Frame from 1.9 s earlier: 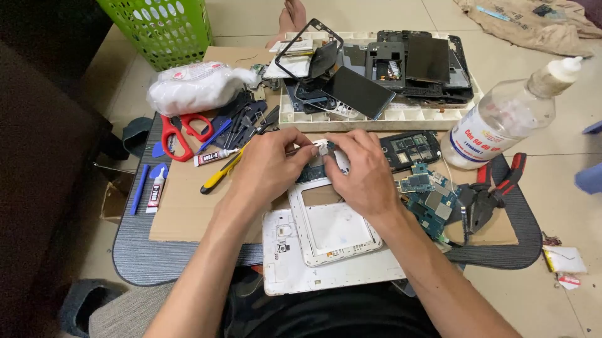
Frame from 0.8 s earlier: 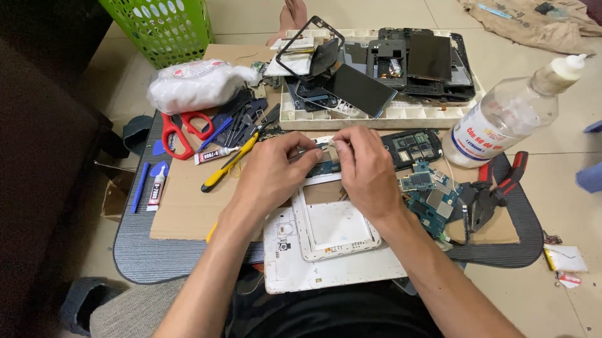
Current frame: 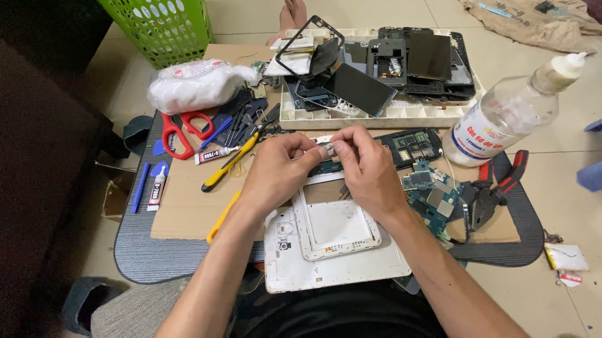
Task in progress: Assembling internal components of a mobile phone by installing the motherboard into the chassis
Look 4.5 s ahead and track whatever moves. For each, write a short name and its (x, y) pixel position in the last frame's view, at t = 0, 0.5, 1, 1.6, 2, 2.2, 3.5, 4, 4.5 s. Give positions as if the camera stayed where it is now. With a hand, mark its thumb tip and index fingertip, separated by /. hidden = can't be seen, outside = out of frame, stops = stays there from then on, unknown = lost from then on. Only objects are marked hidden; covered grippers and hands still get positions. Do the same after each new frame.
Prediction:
left hand: (320, 154)/(322, 154) (319, 153)/(319, 155) (319, 159)/(319, 157) (314, 147)/(315, 148) (313, 146)/(314, 148) (316, 145)/(315, 148) (324, 141)/(324, 146) (326, 143)/(324, 149) (309, 157)/(307, 161)
right hand: (339, 143)/(334, 144) (330, 153)/(330, 149) (335, 151)/(337, 146) (331, 152)/(332, 148) (328, 153)/(330, 152) (327, 154)/(330, 153) (334, 162)/(330, 160) (333, 160)/(337, 162) (332, 157)/(335, 160)

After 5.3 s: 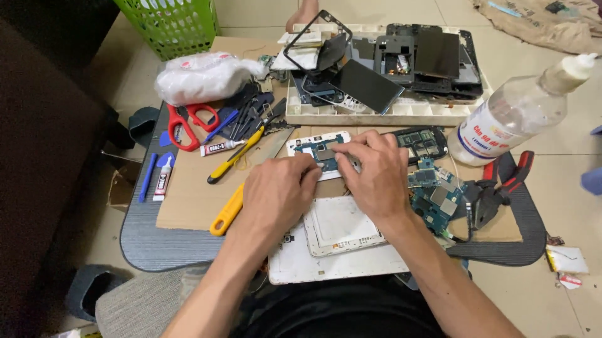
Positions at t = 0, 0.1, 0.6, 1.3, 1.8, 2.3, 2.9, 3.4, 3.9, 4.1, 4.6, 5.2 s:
white phone chassis: (334, 194) (336, 194) (336, 191) (336, 188) (332, 186) (323, 186) stops
left hand: (312, 172)/(312, 178) (310, 171)/(309, 174) (287, 173)/(287, 174) (301, 178)/(296, 183) (301, 185)/(300, 191) (298, 174)/(292, 180) (340, 175)/(337, 181) (339, 173)/(340, 179) (347, 177)/(346, 183) (349, 179)/(347, 184) (345, 164)/(344, 166) (356, 179)/(356, 183)
right hand: (339, 155)/(333, 151) (339, 156)/(334, 152) (331, 149)/(338, 149) (331, 146)/(337, 149) (331, 144)/(335, 150) (341, 151)/(336, 152) (341, 151)/(335, 151) (341, 151)/(335, 150) (346, 152)/(338, 151) (353, 151)/(340, 150) (366, 144)/(337, 151) (356, 146)/(336, 154)

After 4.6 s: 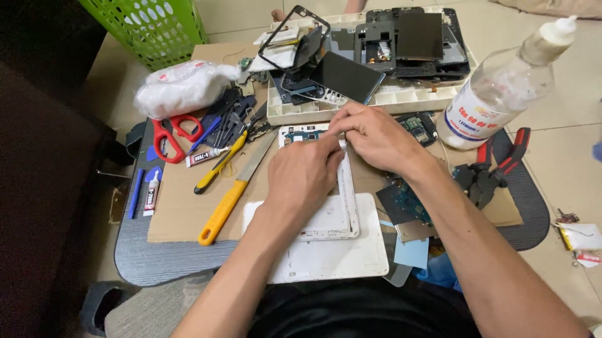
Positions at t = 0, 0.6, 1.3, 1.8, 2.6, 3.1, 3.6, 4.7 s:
small cotton wad: hidden hidden (338, 168) (337, 169) (327, 149) (326, 151) (324, 153) hidden
left hand: (331, 155)/(332, 158) (343, 170)/(345, 174) (339, 183)/(339, 189) (332, 179)/(335, 185) (317, 158)/(321, 161) (314, 162)/(317, 161) (317, 163)/(319, 159) (285, 143)/(283, 144)
right hand: (354, 132)/(326, 142) (345, 135)/(325, 145) (338, 143)/(325, 145) (339, 141)/(325, 144) (319, 155)/(320, 140) (324, 151)/(323, 145) (321, 154)/(326, 151) (311, 160)/(316, 143)

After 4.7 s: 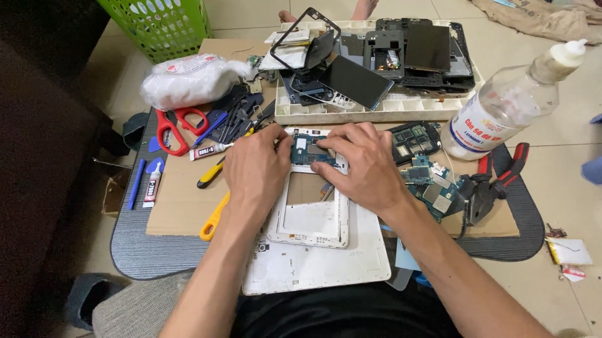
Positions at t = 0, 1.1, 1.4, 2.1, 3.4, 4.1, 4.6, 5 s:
small cotton wad: hidden (284, 142) (299, 133) hidden (287, 173) (284, 168) (286, 166) hidden
left hand: (287, 145)/(285, 146) (279, 153)/(279, 155) (295, 142)/(292, 145) (306, 136)/(305, 140) (283, 183)/(279, 189) (282, 178)/(276, 181) (285, 175)/(277, 175) (310, 184)/(307, 191)
right hand: (312, 163)/(318, 146) (314, 164)/(316, 148) (311, 164)/(316, 147) (314, 165)/(316, 148) (313, 161)/(315, 146) (314, 160)/(315, 144) (324, 150)/(321, 139) (325, 146)/(323, 132)

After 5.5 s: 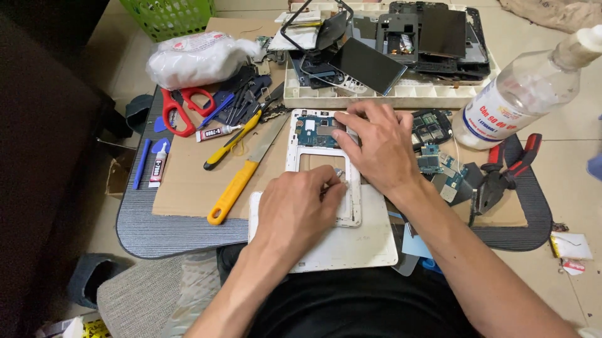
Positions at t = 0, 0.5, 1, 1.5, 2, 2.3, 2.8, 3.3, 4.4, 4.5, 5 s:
left hand: (338, 190)/(334, 197) (339, 179)/(340, 186) (344, 173)/(345, 181) (346, 176)/(343, 185) (344, 160)/(340, 168) (345, 194)/(344, 202) (344, 185)/(342, 188) (344, 179)/(343, 187) (346, 167)/(341, 173) (344, 186)/(343, 195) (344, 183)/(340, 192)

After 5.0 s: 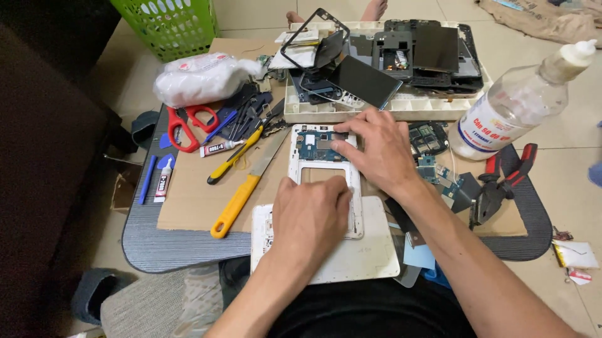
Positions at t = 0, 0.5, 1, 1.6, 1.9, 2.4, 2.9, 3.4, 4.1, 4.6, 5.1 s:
right hand: (336, 144)/(336, 132) (336, 144)/(336, 132) (347, 139)/(343, 139) (342, 145)/(341, 141) (340, 143)/(342, 140) (356, 140)/(348, 132) (353, 148)/(352, 136) (351, 141)/(349, 129) (338, 145)/(338, 142) (343, 143)/(342, 142) (346, 148)/(342, 131)

